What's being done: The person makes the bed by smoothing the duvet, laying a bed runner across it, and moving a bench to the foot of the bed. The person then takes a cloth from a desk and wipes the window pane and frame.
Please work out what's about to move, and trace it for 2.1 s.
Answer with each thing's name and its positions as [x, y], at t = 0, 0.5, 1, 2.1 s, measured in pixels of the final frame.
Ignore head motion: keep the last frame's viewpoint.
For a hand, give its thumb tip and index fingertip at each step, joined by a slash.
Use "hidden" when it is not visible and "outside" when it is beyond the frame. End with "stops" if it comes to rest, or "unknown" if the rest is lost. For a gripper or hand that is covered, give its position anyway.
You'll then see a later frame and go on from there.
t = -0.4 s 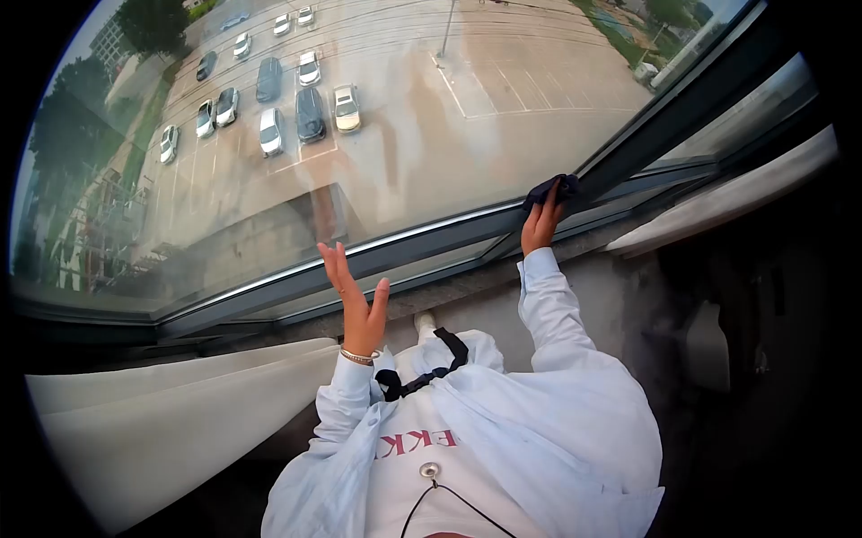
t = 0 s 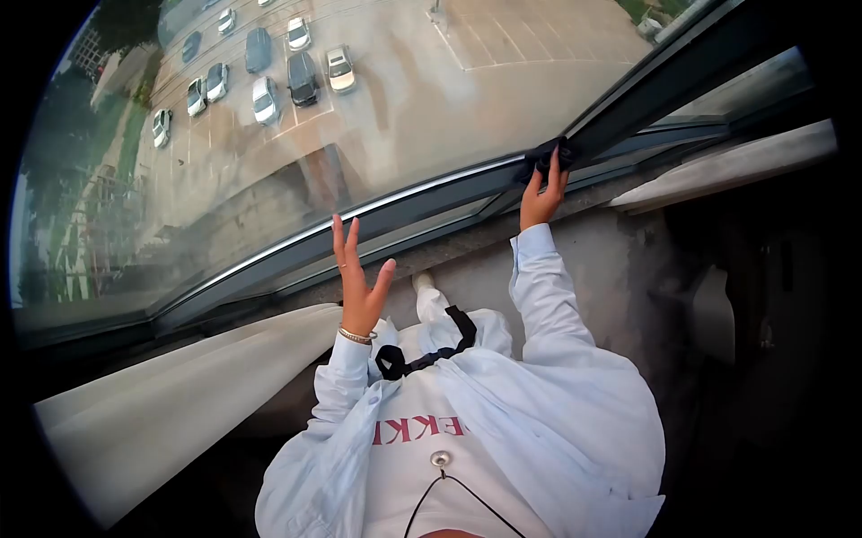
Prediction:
dark cleaning cloth: [545, 159] [527, 184] [390, 253] [302, 285]
left hand: [391, 261]/[358, 220] [362, 249]/[342, 218] [306, 286]/[298, 269] [307, 365]/[290, 360]
right hand: [539, 166]/[555, 148] [525, 204]/[512, 180] [395, 274]/[376, 262] [317, 300]/[309, 295]

